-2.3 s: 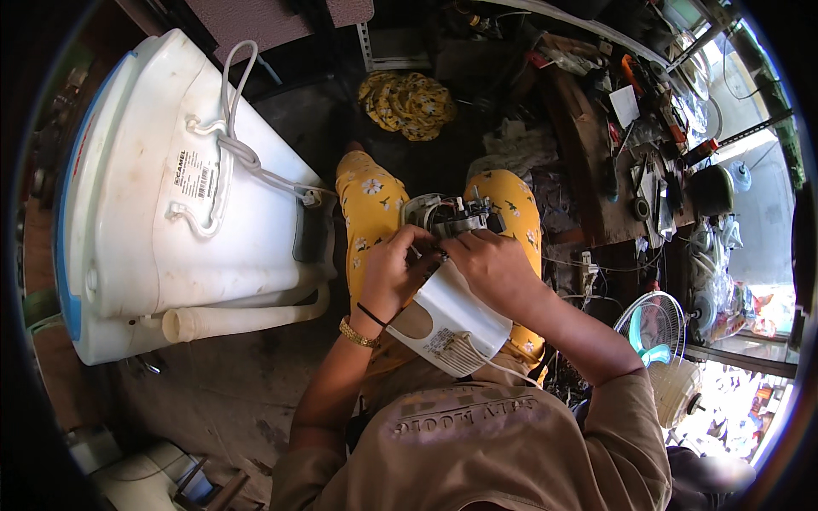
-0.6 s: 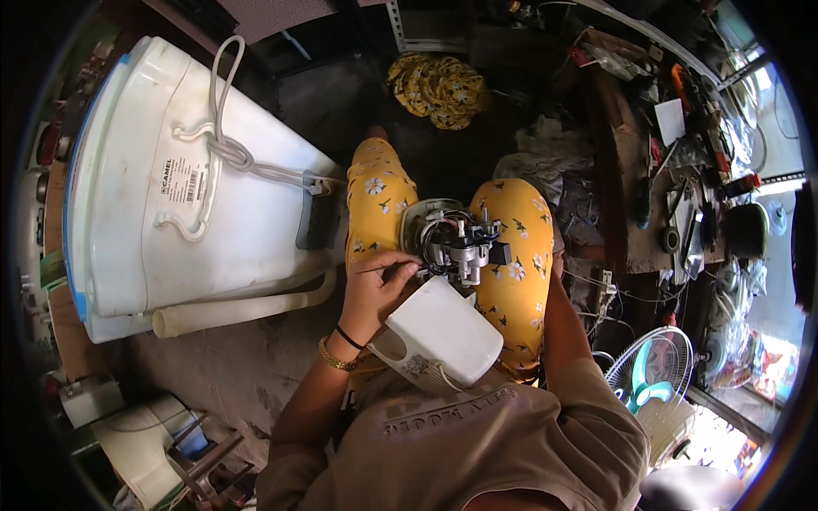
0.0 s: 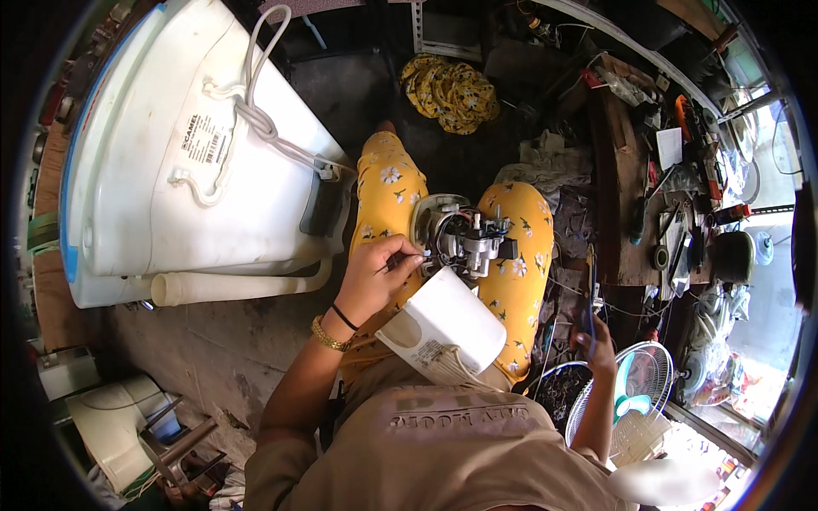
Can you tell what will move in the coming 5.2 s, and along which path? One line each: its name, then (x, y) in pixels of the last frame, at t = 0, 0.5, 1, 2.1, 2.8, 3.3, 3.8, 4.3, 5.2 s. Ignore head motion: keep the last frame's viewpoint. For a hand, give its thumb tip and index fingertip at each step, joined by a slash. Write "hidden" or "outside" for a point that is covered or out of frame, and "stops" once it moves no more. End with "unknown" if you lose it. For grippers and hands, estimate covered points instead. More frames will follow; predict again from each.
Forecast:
metal fan motor assembly with white bracket: (460, 238) (461, 230) (462, 232) (462, 225) (474, 233) (435, 188) (572, 133) (499, 93) (487, 87)
white vented plastic motor cover: (442, 327) (442, 327) (442, 327) (442, 327) (441, 340) (430, 328) (491, 331) (504, 262) (496, 242)
blue-handled scissors: (591, 301) (510, 301) (508, 302) hidden hidden hidden hidden hidden hidden
left hand: (420, 261)/(415, 259) (426, 260)/(418, 257) (425, 263)/(416, 262) (447, 190)/(431, 180) (452, 189)/(445, 176) (370, 125)/(364, 118) (411, 58)/(420, 7) (400, 72)/(460, 55) (414, 89)/(481, 76)
right hand: (578, 331)/(571, 312) (532, 323)/(515, 326) (520, 329)/(507, 324) (511, 350)/(510, 334) (486, 366)/(495, 326) (452, 296)/(550, 192) (582, 188)/(631, 132) (544, 122)/(579, 86) (533, 119)/(580, 89)

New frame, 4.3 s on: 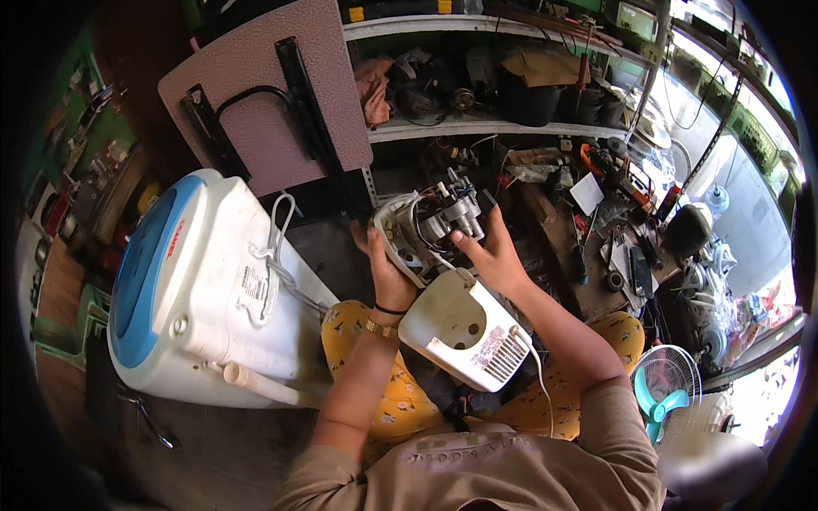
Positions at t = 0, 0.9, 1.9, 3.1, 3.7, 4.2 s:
metal fan motor assembly with white bracket: (426, 226) (419, 225) (428, 239) (406, 242) (408, 244) hidden
white vented plastic motor cover: (465, 331) (452, 317) (451, 340) (420, 341) (421, 343) hidden
left hand: (364, 231)/(397, 209) (375, 240)/(414, 218) (381, 259)/(407, 240) (361, 251)/(407, 234) (363, 254)/(407, 239) unknown
right hand: (452, 233)/(470, 200) (450, 234)/(475, 200) (469, 236)/(476, 214) (642, 276)/(659, 277) (626, 287)/(653, 265) (631, 280)/(653, 261)

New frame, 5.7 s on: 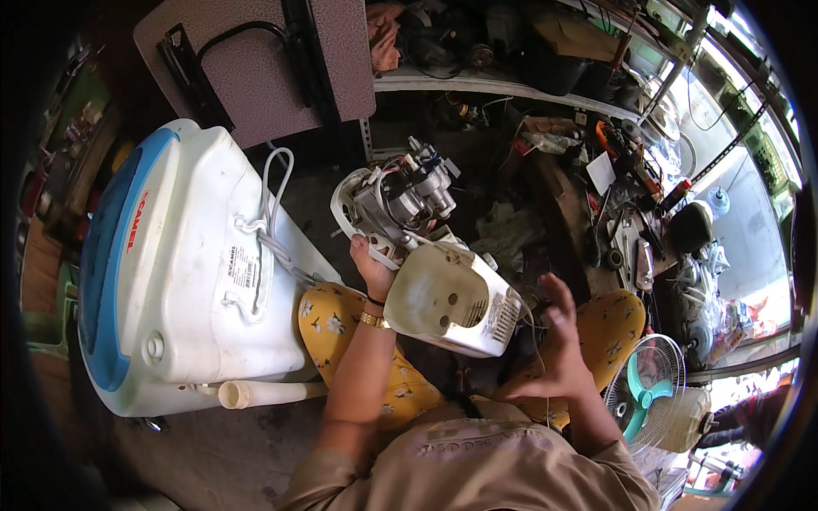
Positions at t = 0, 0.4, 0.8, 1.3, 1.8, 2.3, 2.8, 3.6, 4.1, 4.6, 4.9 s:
metal fan motor assembly with white bracket: (396, 204) (395, 202) (386, 201) (374, 195) (382, 207) (390, 211) (384, 204) (379, 216) (343, 223) (367, 230) (394, 228)
white vented plastic motor cover: (454, 300) (495, 296) (474, 267) (432, 259) (492, 210) (504, 192) (479, 176) (468, 173) (431, 183) (464, 200) (481, 209)
left hand: (347, 237)/(377, 203) (349, 239)/(372, 210) (347, 232)/(380, 200) (341, 229)/(384, 198) (342, 244)/(365, 210) (343, 245)/(365, 234) (362, 254)/(357, 216) (377, 277)/(351, 221) (358, 286)/(360, 231) (370, 285)/(380, 232) (380, 263)/(407, 236)
right hand: (510, 367)/(554, 289) (544, 278)/(511, 267) (554, 311)/(555, 242) (462, 324)/(451, 323) (520, 254)/(573, 163) (538, 226)/(548, 173) (507, 207)/(492, 195) (481, 229)/(477, 221) (456, 243)/(452, 236) (476, 271)/(475, 258) (540, 300)/(571, 158)

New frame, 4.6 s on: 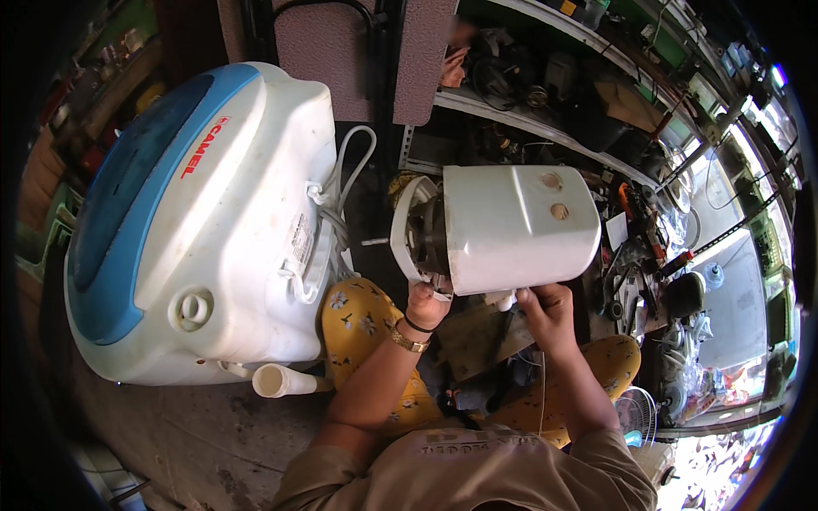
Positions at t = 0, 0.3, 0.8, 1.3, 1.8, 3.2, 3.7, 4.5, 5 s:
metal fan motor assembly with white bracket: (423, 235) (440, 239) (444, 242) (455, 250) (456, 251) (445, 233) (430, 234) (443, 235) (439, 238)
white vented plastic motor cover: (520, 229) (526, 240) (519, 259) (534, 272) (535, 265) (504, 247) (480, 228) (513, 220) (511, 250)
left hand: (414, 290)/(433, 240) (420, 271)/(451, 250) (432, 272)/(463, 250) (443, 278)/(470, 263) (441, 277)/(471, 253) (434, 239)/(469, 225) (426, 229)/(476, 220) (426, 230)/(481, 217) (427, 245)/(460, 237)
right hand: (520, 295)/(516, 284) (588, 327)/(621, 215) (542, 301)/(573, 209) (559, 318)/(591, 229) (559, 308)/(595, 222) (535, 253)/(562, 194) (493, 263)/(490, 174) (523, 268)/(523, 192) (528, 309)/(540, 241)

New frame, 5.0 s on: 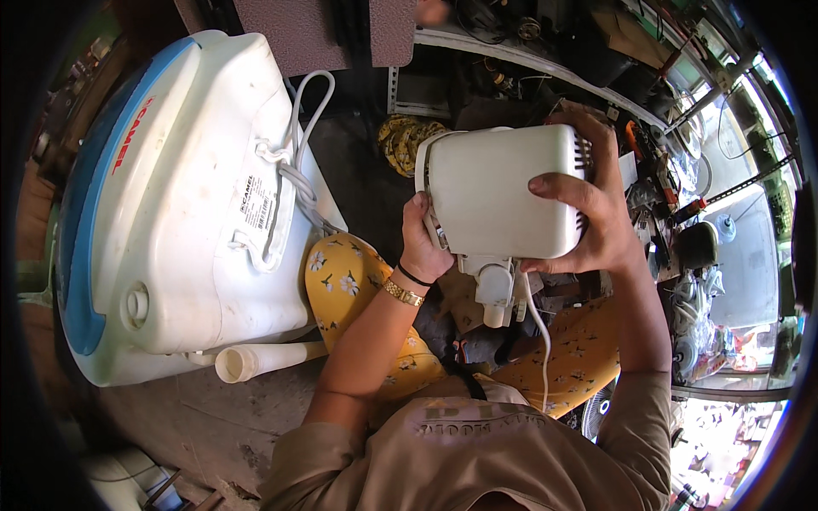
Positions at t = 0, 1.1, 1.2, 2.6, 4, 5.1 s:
metal fan motor assembly with white bracket: (423, 183) (426, 171) (426, 169) (457, 246) (459, 235) (454, 238)
white vented plastic motor cover: (504, 192) (489, 177) (487, 176) (420, 158) (431, 144) (413, 156)
left hand: (410, 192)/(447, 180) (413, 180)/(460, 168) (410, 181)/(459, 168) (398, 180)/(460, 172) (407, 182)/(461, 172) (407, 188)/(462, 180)
right hand: (525, 263)/(533, 180) (504, 232)/(497, 160) (497, 231)/(489, 158) (484, 245)/(465, 98) (484, 230)/(503, 90) (474, 232)/(491, 146)

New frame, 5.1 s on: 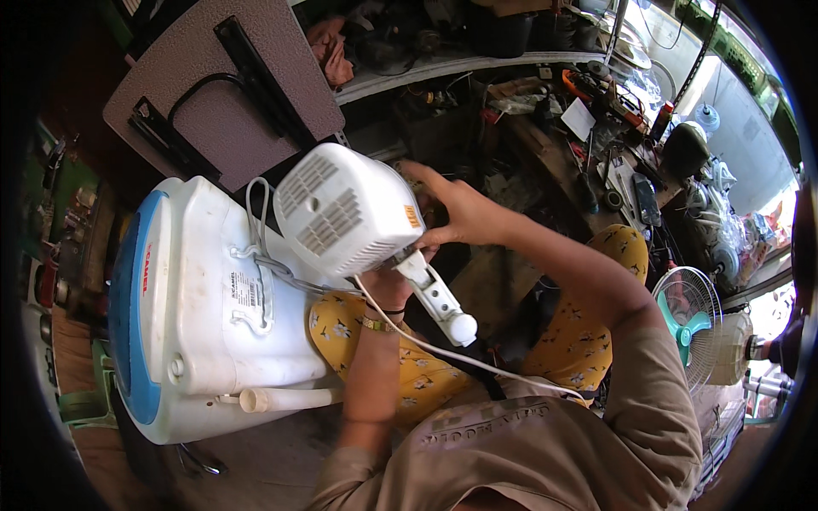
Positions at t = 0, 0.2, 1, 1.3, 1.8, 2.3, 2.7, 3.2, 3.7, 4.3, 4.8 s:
metal fan motor assembly with white bracket: (409, 261) (435, 256) (383, 263) (378, 280) (391, 309) (404, 284) (406, 289) (416, 253) (429, 250) (404, 239) (432, 254)
white vented plastic motor cover: (348, 211) (373, 212) (409, 322) (422, 308) (423, 324) (431, 324) (433, 327) (432, 311) (433, 308) (450, 274) (482, 299)
left hand: (357, 236)/(397, 211) (375, 248)/(400, 226) (347, 348)/(377, 310) (417, 348)/(357, 309) (417, 362)/(372, 337) (425, 296)/(399, 272) (413, 292)/(402, 281) (417, 255)/(396, 247) (415, 248)/(412, 249) (383, 273)/(372, 219) (415, 271)/(435, 251)
right hand: (419, 249)/(408, 171) (437, 243)/(422, 215) (446, 277)/(418, 255) (421, 267)/(393, 244) (451, 371)/(435, 291) (466, 361)/(434, 290) (470, 363)/(429, 301) (464, 344)/(432, 274) (463, 335)/(439, 267) (487, 266)/(456, 224) (536, 280)/(491, 278)

